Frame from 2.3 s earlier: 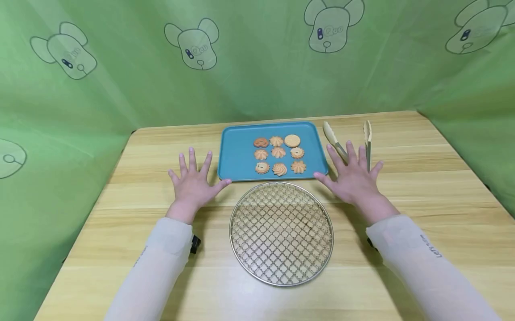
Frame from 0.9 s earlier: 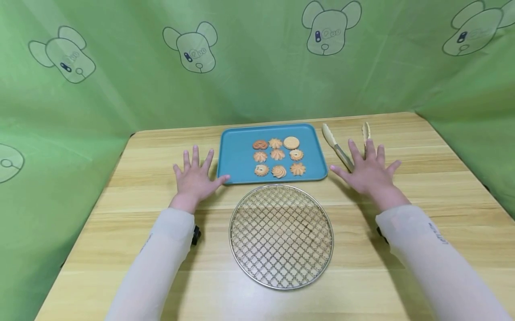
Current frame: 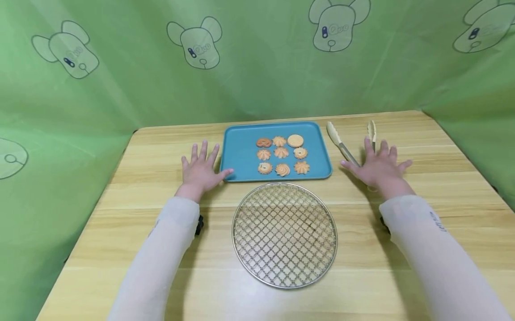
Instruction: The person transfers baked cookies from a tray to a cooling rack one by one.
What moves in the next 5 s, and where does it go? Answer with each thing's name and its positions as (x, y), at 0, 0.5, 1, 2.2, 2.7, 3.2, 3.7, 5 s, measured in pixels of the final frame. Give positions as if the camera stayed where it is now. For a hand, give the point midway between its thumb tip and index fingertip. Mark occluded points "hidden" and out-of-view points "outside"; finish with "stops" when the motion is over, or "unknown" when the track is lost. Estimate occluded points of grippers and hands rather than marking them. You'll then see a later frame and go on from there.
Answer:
metal tongs with cream tips: (357, 150) (357, 150) (358, 150) (357, 150) (358, 145) (354, 143) (349, 143) (339, 153)
right hand: (365, 148) (369, 148) (370, 149) (372, 157) (375, 150) (371, 144) (365, 145) (356, 154)

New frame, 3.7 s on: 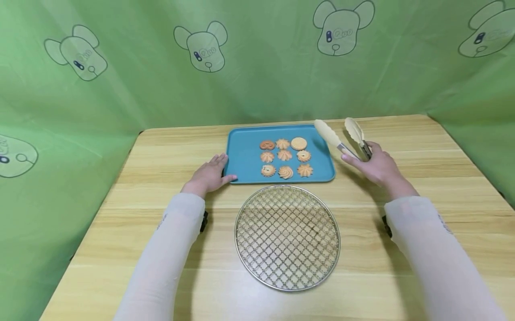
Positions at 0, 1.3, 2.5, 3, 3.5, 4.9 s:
metal tongs with cream tips: (352, 146) (342, 156) (338, 166) stops
right hand: (369, 148) (359, 157) (357, 166) stops

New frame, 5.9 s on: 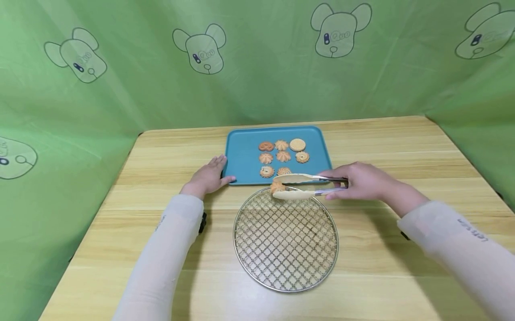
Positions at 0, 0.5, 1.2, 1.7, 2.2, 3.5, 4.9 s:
metal tongs with cream tips: (315, 185) (305, 196) (293, 215) (288, 227) (288, 232) (291, 213) (300, 179)
star-shaped ridged cookie: (278, 187) (268, 201) (256, 225) (251, 241) (251, 247) stops
right hand: (334, 187) (325, 197) (312, 214) (306, 225) (306, 229) (306, 210) (321, 179)

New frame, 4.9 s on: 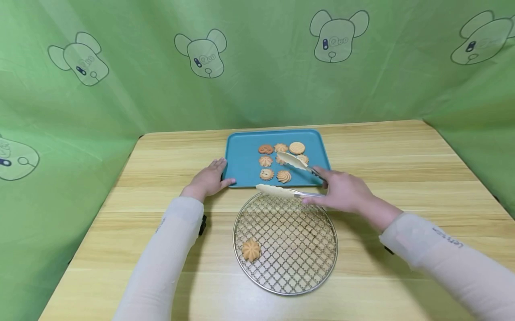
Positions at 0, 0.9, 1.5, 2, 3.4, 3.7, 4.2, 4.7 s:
metal tongs with cream tips: (299, 181) (310, 175) (310, 175) (309, 174) (306, 177) (307, 182) (310, 192) (311, 207)
swirl cookie: (283, 177) (283, 177) (283, 177) (284, 174) (276, 173) (273, 177) (274, 191) (273, 211)
right hand: (320, 181) (329, 175) (328, 175) (327, 175) (329, 179) (328, 183) (330, 194) (331, 208)

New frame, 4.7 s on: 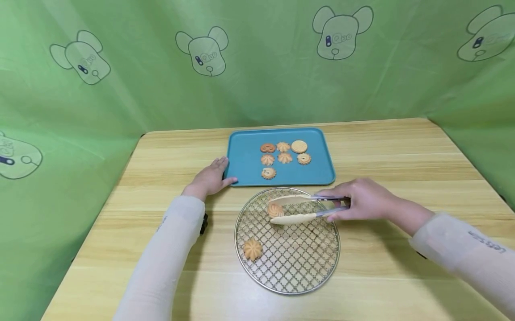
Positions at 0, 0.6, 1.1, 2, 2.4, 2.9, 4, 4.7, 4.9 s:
metal tongs with cream tips: (314, 207) (312, 226) (312, 236) (311, 240) (310, 229) (308, 213) (298, 180) (297, 174) (296, 174)
swirl cookie: (275, 210) (275, 237) (274, 252) (277, 260) stops
right hand: (334, 208) (332, 224) (331, 232) (332, 236) (329, 225) (329, 210) (319, 179) (315, 174) (314, 174)

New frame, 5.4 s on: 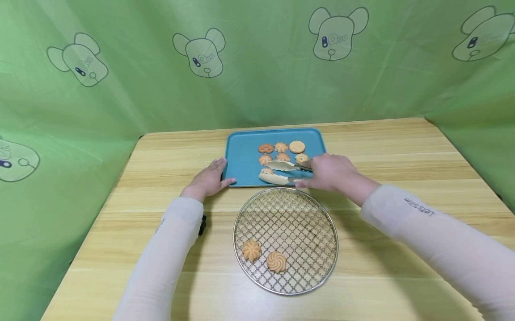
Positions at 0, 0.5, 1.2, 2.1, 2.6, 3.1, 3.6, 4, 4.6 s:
metal tongs with cream tips: (291, 174) (291, 174) (292, 173) (307, 190) (321, 204) (330, 216) (334, 223) (337, 231) (338, 239)
round cookie with dark specks: (266, 172) (266, 172) (260, 170) (270, 191) (281, 209) (292, 226) (299, 236) (305, 245) (306, 256)
right hand: (311, 174) (311, 175) (311, 174) (327, 191) (340, 204) (350, 215) (358, 220) (363, 225) (363, 233)

